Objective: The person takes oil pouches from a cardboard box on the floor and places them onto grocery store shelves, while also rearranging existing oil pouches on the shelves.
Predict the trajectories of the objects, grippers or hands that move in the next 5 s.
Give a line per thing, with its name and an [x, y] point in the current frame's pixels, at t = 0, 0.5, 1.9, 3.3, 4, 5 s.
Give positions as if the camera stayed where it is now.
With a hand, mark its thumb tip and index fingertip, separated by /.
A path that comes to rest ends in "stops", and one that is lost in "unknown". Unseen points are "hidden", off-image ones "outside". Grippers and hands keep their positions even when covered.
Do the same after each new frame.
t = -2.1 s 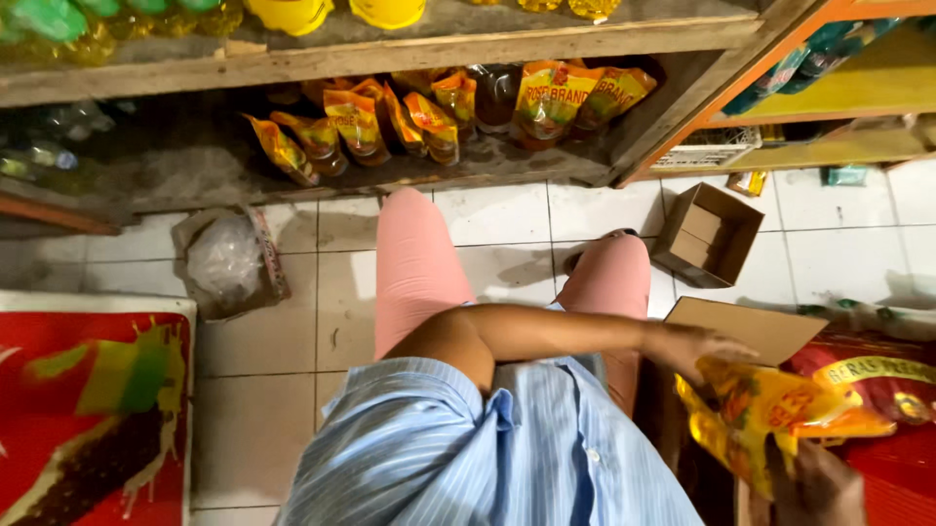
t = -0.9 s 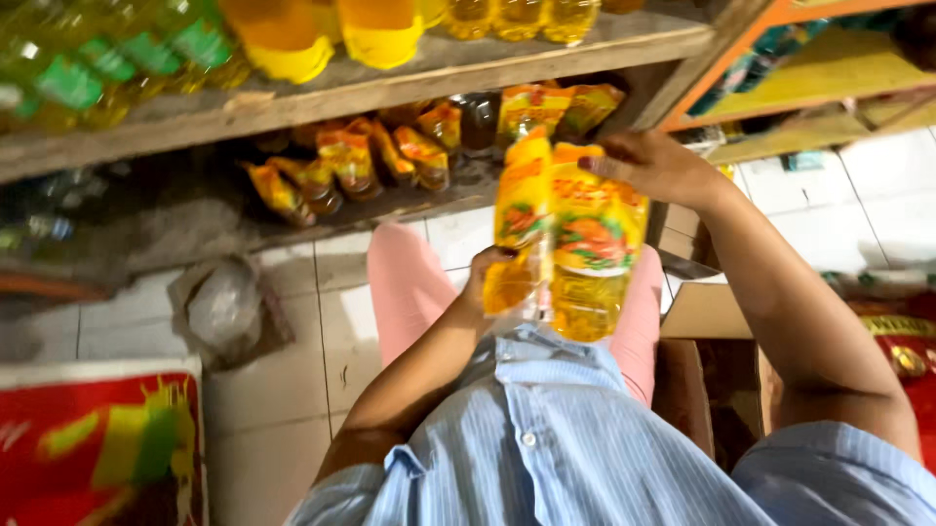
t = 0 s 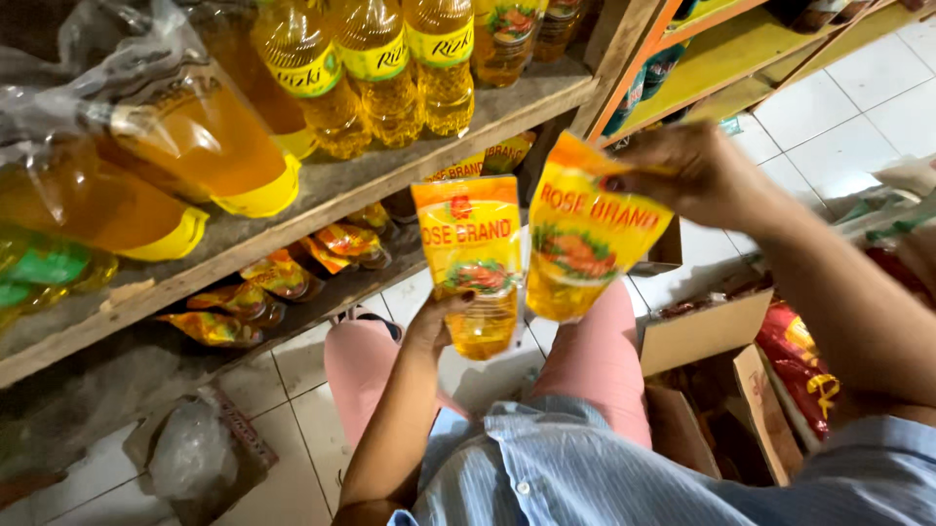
yellow Rose Brand oil pouch: [588, 231] outside [561, 14] [567, 23] [555, 24] [552, 17]
yellow Rose Brand oil pouch: [474, 266] [442, 167] [476, 227] [495, 17] [485, 23] [488, 12]
left hand: [466, 297]/[485, 265] [467, 216]/[454, 190] [494, 264]/[486, 233] [544, 80]/[523, 34] [515, 73]/[532, 31] [500, 57]/[519, 5]
right hand: [612, 187]/[603, 176] outside [524, 82]/[579, 46] [516, 92]/[534, 48] [533, 67]/[579, 34] [533, 52]/[590, 11]

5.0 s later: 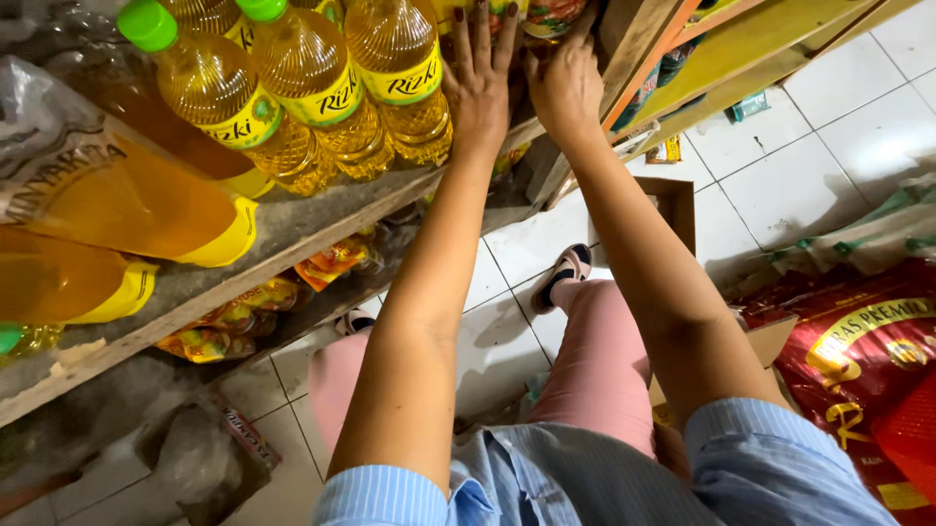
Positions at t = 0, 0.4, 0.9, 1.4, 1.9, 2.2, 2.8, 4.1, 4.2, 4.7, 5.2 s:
yellow Rose Brand oil pouch: [553, 16] [562, 49] hidden hidden hidden hidden hidden [531, 64] stops
yellow Rose Brand oil pouch: [475, 18] [473, 23] hidden hidden hidden hidden hidden [499, 31] stops
yellow Rose Brand oil pouch: hidden hidden hidden hidden hidden [700, 426] [798, 368] [533, 340] [520, 322] [526, 353] [455, 338]
yellow Rose Brand oil pouch: hidden hidden hidden hidden hidden hidden [668, 396] [432, 319] [416, 319] [430, 354] [411, 326]
left hand: [492, 68]/[511, 10] [516, 85]/[504, 38] [564, 198]/[550, 151] [691, 429]/[712, 399] [658, 435]/[678, 404] [692, 443]/[710, 390] [670, 426]/[694, 375] [418, 330]/[450, 309] [407, 327]/[438, 307] [420, 373]/[459, 310] [405, 343]/[418, 312]
right hand: [531, 56]/[598, 8] [533, 94]/[595, 35] [834, 391]/[858, 375] [680, 459]/[682, 450] [696, 441]/[698, 429] [724, 458]/[723, 439] [743, 402]/[744, 359] [572, 312]/[542, 324] [582, 330]/[553, 317] [565, 342]/[567, 332] [495, 324]/[481, 303]

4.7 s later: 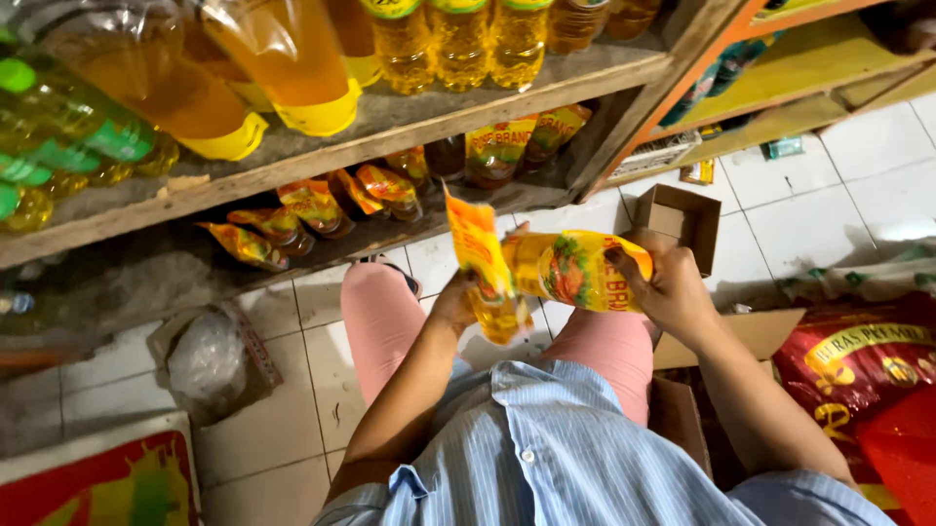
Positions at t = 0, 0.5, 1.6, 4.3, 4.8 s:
yellow Rose Brand oil pouch: [575, 270] [522, 237] hidden hidden hidden
yellow Rose Brand oil pouch: [484, 266] [459, 255] [496, 289] [637, 60] [552, 221]
left hand: [475, 277]/[514, 236] [452, 267]/[465, 245] [481, 316]/[486, 281] [612, 90]/[617, 59] [539, 242]/[542, 210]
right hand: [613, 262]/[615, 256] [560, 227]/[552, 206] [520, 276]/[506, 259] unknown

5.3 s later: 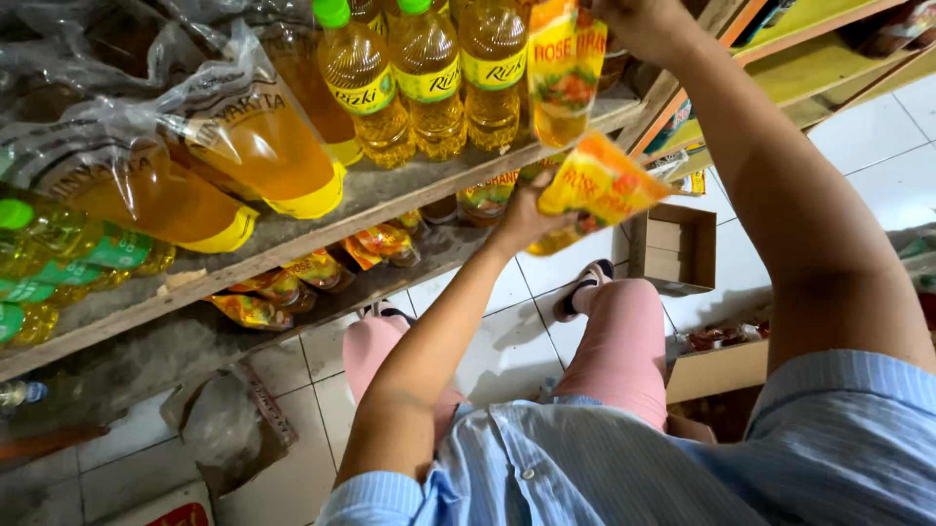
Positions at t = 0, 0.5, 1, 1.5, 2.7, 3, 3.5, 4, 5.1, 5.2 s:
yellow Rose Brand oil pouch: [566, 70] [597, 71] [566, 73] [565, 80] [547, 62] [559, 72] [561, 63] [560, 74] [543, 55] [542, 55]
yellow Rose Brand oil pouch: [592, 193] [573, 184] [495, 268] [464, 289] [477, 303] [493, 304] [498, 301] [494, 305] [483, 307] [482, 307]
left hand: [579, 218]/[573, 173] [555, 208]/[557, 168] [499, 286]/[493, 240] [474, 310]/[464, 269] [483, 323]/[476, 283] [494, 324]/[491, 284] [497, 323]/[496, 283] [493, 326]/[491, 286] [481, 328]/[479, 290] [479, 328]/[477, 290]
right hand: [589, 7]/[589, 0] [612, 107]/[632, 69] [538, 121]/[587, 85] [524, 145]/[596, 99] [521, 102]/[581, 43] [525, 126]/[589, 58] [516, 100]/[552, 73] [526, 128]/[545, 88] [525, 92]/[534, 40] [526, 90]/[534, 37]

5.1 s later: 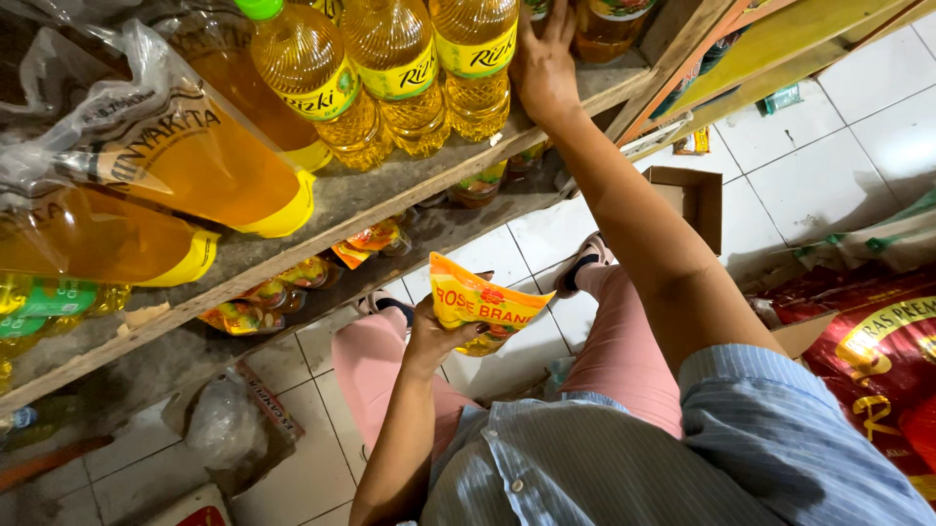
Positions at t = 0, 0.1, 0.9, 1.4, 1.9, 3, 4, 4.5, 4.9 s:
yellow Rose Brand oil pouch: [535, 15] [535, 14] [546, 17] outside outside outside outside hidden hidden
yellow Rose Brand oil pouch: [483, 305] [482, 305] [495, 313] [549, 185] [595, 19] outside outside [583, 1] hidden
left hand: [482, 329]/[477, 287] [480, 329]/[475, 287] [488, 337]/[484, 292] [538, 217]/[531, 187] [615, 75]/[555, 26] [592, 15]/outside [606, 20]/outside [595, 13]/outside [618, 116]/[566, 77]
right hand: [516, 57]/outside [517, 55]/outside [516, 80]/[531, 18] [619, 173]/[642, 102] [585, 71]/[641, 25] [569, 53]/[589, 8] [594, 24]/outside [569, 46]/outside [699, 222]/[731, 204]

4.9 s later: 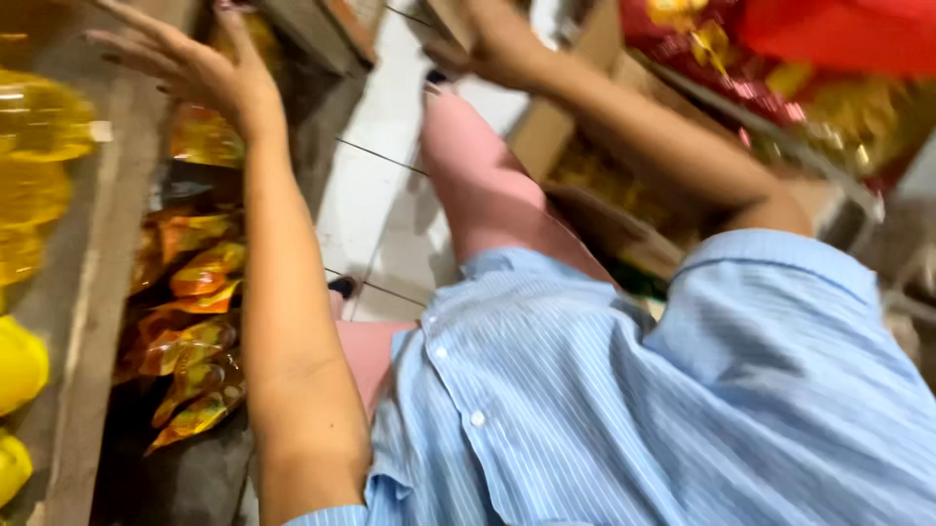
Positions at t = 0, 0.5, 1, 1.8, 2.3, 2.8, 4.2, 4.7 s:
yellow Rose Brand oil pouch: hidden hidden hidden [583, 201] [589, 204] [596, 166] [371, 259] [343, 258]
yellow Rose Brand oil pouch: hidden hidden hidden hidden hidden [627, 210] [418, 260] [231, 111]
left hand: [234, 16]/[126, 24] [505, 90]/[473, 61] [582, 232]/[584, 193] [584, 212]/[595, 196] [589, 217]/[601, 198] [608, 178]/[607, 152] [388, 276]/[397, 237] [318, 264]/[318, 235]
right hand: [404, 62]/[420, 17] [620, 227]/[626, 220] [617, 218]/[627, 204] [591, 188]/[590, 173] [593, 167]/[589, 154] [659, 218]/[655, 200] [366, 207]/[362, 205] outside

